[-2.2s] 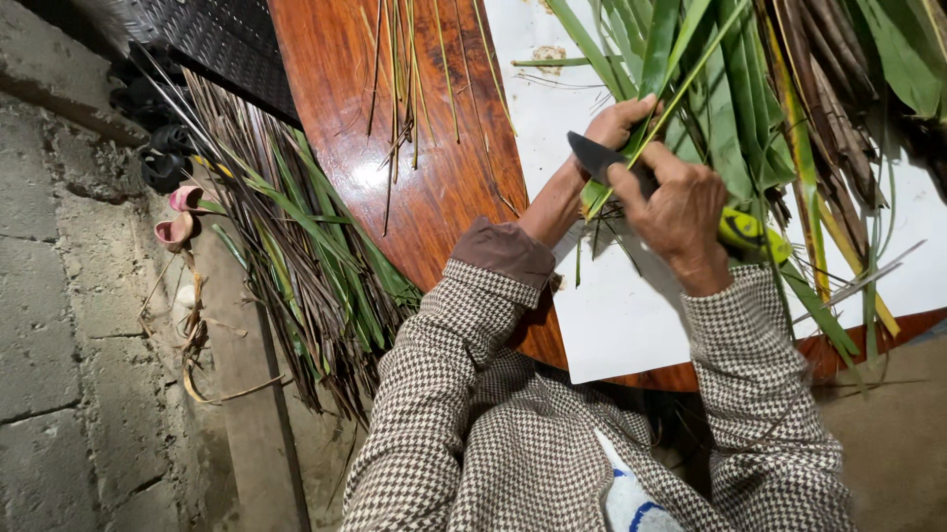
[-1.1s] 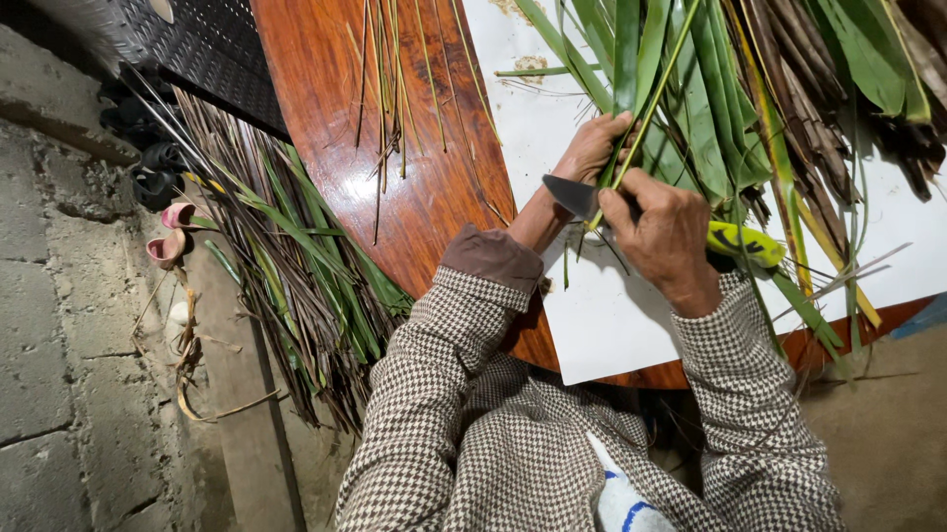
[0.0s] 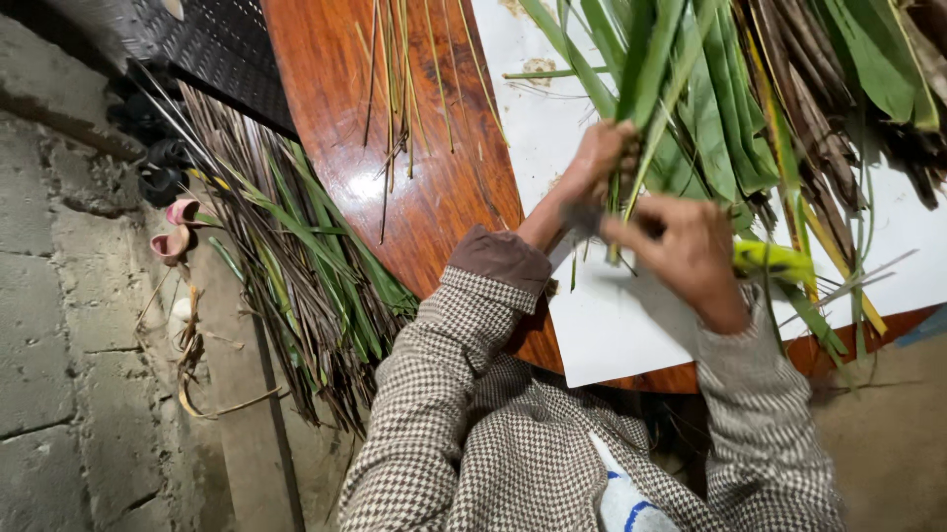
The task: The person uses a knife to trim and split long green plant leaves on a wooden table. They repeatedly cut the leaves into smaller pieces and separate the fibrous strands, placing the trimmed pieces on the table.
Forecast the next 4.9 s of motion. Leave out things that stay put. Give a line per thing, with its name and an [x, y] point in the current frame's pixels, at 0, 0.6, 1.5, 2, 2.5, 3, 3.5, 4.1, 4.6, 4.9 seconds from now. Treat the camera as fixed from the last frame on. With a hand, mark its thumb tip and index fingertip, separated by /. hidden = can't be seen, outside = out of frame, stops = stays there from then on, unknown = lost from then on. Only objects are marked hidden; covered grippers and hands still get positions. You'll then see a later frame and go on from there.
knife with yellow-green handle: [684, 244] [688, 205] [681, 191] [605, 223] [596, 236] stops
long thin palm leaf rib: [660, 118] [635, 85] [568, 84] [672, 90] [722, 107] [720, 112] [663, 106] [669, 109] [681, 112] [688, 113]
split green palm leaf blade: [636, 103] [632, 136] stops
left hand: [630, 125]/[636, 130] [625, 106]/[631, 98] [566, 93]/[564, 96] [580, 171]/[589, 157] [562, 190]/[561, 184] [556, 191]/[553, 194] [577, 177]/[574, 187] [569, 191]/[565, 198] [572, 194]/[572, 189] [574, 196]/[575, 207]
right hand: [602, 226]/[644, 240] [625, 169]/[654, 185] [667, 189]/[648, 177] [604, 187]/[594, 157] [592, 202]/[582, 170] [591, 205]/[582, 177] [590, 204]/[579, 177] [587, 210]/[579, 184] [587, 206]/[577, 183] [591, 202]/[582, 186]

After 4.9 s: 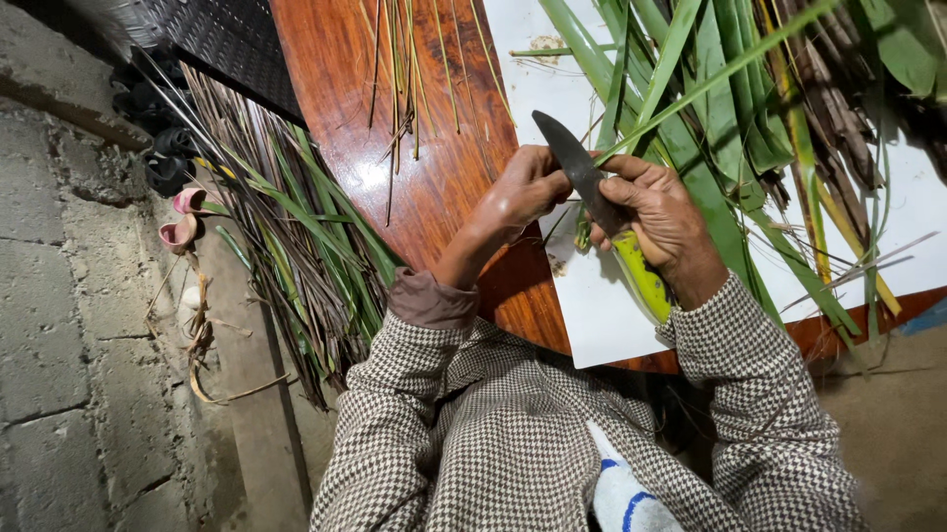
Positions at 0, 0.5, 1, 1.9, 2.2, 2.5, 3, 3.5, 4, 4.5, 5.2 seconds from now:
knife with yellow-green handle: [611, 220] [623, 214] [655, 194] [688, 171] [617, 219] [615, 221] [625, 211] [630, 210] [677, 181] [672, 174] [650, 186]
long thin palm leaf rib: [701, 89] [716, 89] [722, 92] [717, 92] [702, 82] [720, 84] [694, 100] [706, 103] [710, 108] [708, 111] [677, 119]
left hand: [583, 177]/[584, 188] [576, 177]/[569, 193] [562, 183]/[552, 200] [547, 180]/[543, 198] [585, 163]/[582, 164] [590, 173]/[589, 176] [585, 179]/[588, 181] [589, 179]/[587, 183] [549, 195]/[549, 203] [487, 176]/[494, 172] [602, 161]/[608, 149]
right hand: [600, 183]/[591, 167] [611, 178]/[600, 162] [647, 153]/[645, 143] [692, 132]/[686, 115] [608, 182]/[604, 157] [604, 184]/[595, 159] [614, 174]/[605, 152] [617, 173]/[611, 155] [673, 143]/[667, 126] [678, 135]/[678, 133] [659, 141]/[659, 138]

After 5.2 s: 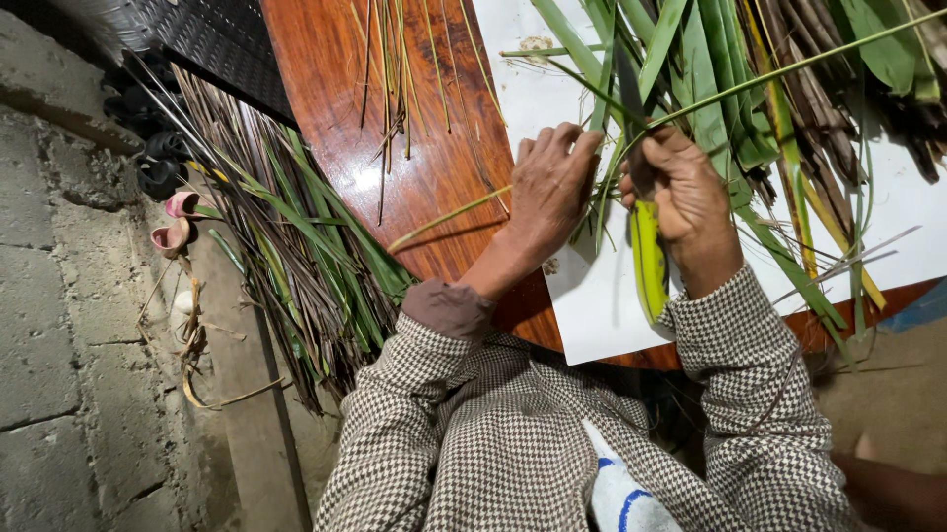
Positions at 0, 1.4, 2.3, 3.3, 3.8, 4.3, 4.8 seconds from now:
knife with yellow-green handle: [641, 185] [607, 220] [607, 225] [629, 212] [682, 180] [701, 175] [618, 218]
long thin palm leaf rib: [666, 118] [590, 128] [521, 127] [605, 145] [603, 150] [605, 144] [578, 141]
left hand: [593, 159]/[599, 147] [589, 143]/[588, 142] [533, 114]/[534, 115] [584, 163]/[578, 166] [543, 187]/[539, 195] [497, 190]/[488, 205] [548, 168]/[548, 158]
right hand: [648, 139]/[649, 137] [600, 180]/[595, 136] [596, 180]/[587, 151] [623, 166]/[617, 139] [685, 134]/[682, 114] [704, 126]/[699, 113] [613, 173]/[607, 149]

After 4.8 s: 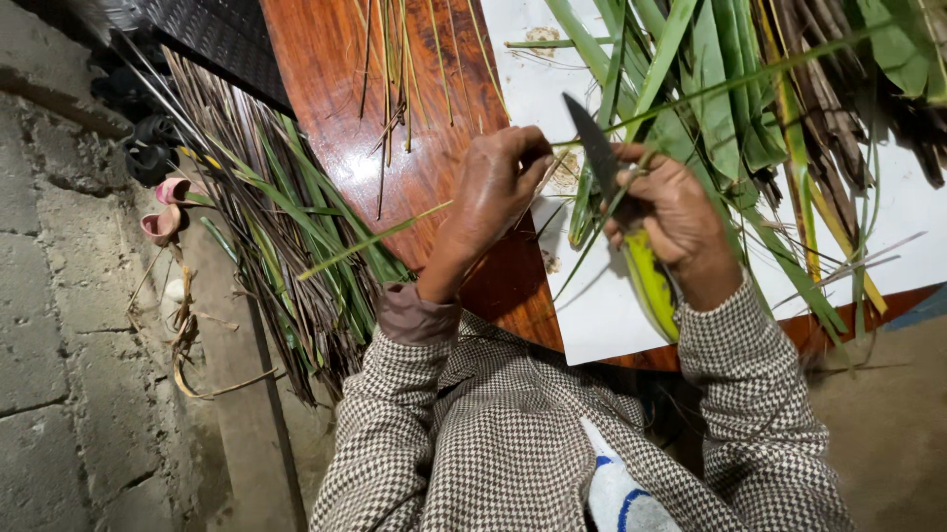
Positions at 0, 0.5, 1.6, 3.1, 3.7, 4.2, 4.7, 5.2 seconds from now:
knife with yellow-green handle: [623, 219] [610, 234] [657, 196] [630, 208] [618, 225] [629, 217] [644, 212] [674, 193]
long thin palm leaf rib: [584, 139] [528, 136] [623, 151] [572, 167] [517, 175] [575, 168] [539, 183] [478, 211]
left hand: [553, 166]/[554, 156] [528, 141]/[540, 113] [535, 201]/[532, 148] [599, 158]/[596, 155] [569, 131]/[572, 139] [590, 165]/[584, 180] [562, 189]/[557, 199] [490, 219]/[490, 222]
right hand: [618, 172]/[614, 148] [603, 193]/[597, 167] [656, 154]/[650, 136] [632, 165]/[633, 146] [613, 186]/[607, 164] [625, 174]/[620, 140] [640, 167]/[636, 150] [676, 152]/[674, 134]

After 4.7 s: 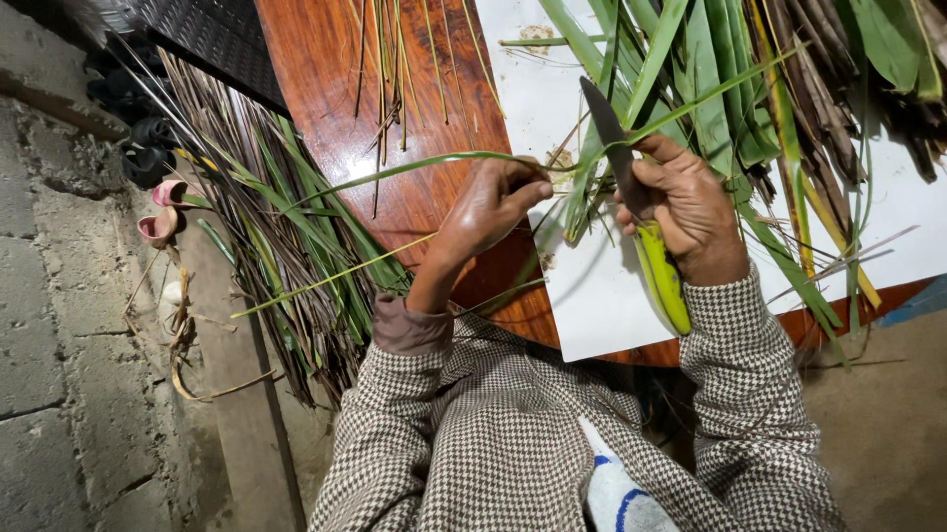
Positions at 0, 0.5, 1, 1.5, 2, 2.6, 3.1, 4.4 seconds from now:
knife with yellow-green handle: [638, 208] [667, 190] [670, 184] [605, 233] [605, 234] [611, 224] [620, 224] [675, 181]
long thin palm leaf rib: [533, 180] [473, 209] [462, 207] [439, 199] [469, 180] [532, 201] [553, 187] [470, 220]
left hand: [556, 186]/[551, 196] [485, 216]/[485, 220] [471, 208]/[473, 208] [521, 155]/[510, 149] [521, 143]/[521, 142] [566, 178]/[558, 193] [562, 191]/[551, 206] [536, 190]/[536, 192]
right hand: [634, 164]/[630, 146] [669, 148]/[667, 131] [677, 140]/[677, 128] [590, 190]/[583, 161] [594, 194]/[584, 166] [603, 186]/[598, 162] [610, 179]/[606, 157] [685, 139]/[688, 121]

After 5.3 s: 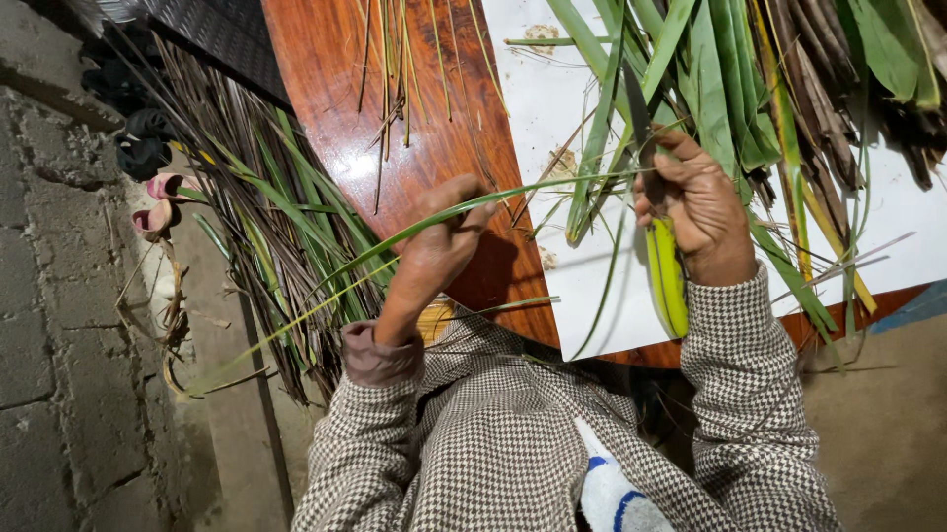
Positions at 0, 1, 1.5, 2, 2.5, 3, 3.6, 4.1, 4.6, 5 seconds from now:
knife with yellow-green handle: [654, 199] [609, 228] [618, 217] [695, 174] [631, 207] [620, 220] [657, 194] [642, 205] [628, 215] [644, 205]
long thin palm leaf rib: [429, 241] [433, 245] [527, 190] [616, 150] [638, 136] [656, 132] [690, 114] [548, 116] [387, 223] [499, 187]
left hand: [493, 205]/[495, 212] [551, 169]/[551, 181] [559, 169]/[558, 172] [536, 166]/[529, 179] [550, 166]/[552, 173] [556, 166]/[557, 171] [570, 173]/[570, 169] [554, 131]/[550, 127] [544, 146]/[544, 137] [612, 218]/[617, 216]
right hand: [658, 156]/[656, 135] [599, 191]/[587, 148] [613, 176]/[605, 141] [707, 130]/[710, 89] [630, 168]/[627, 135] [616, 179]/[609, 141] [671, 156]/[667, 128] [651, 165]/[640, 141] [632, 176]/[617, 150] [650, 163]/[641, 137]

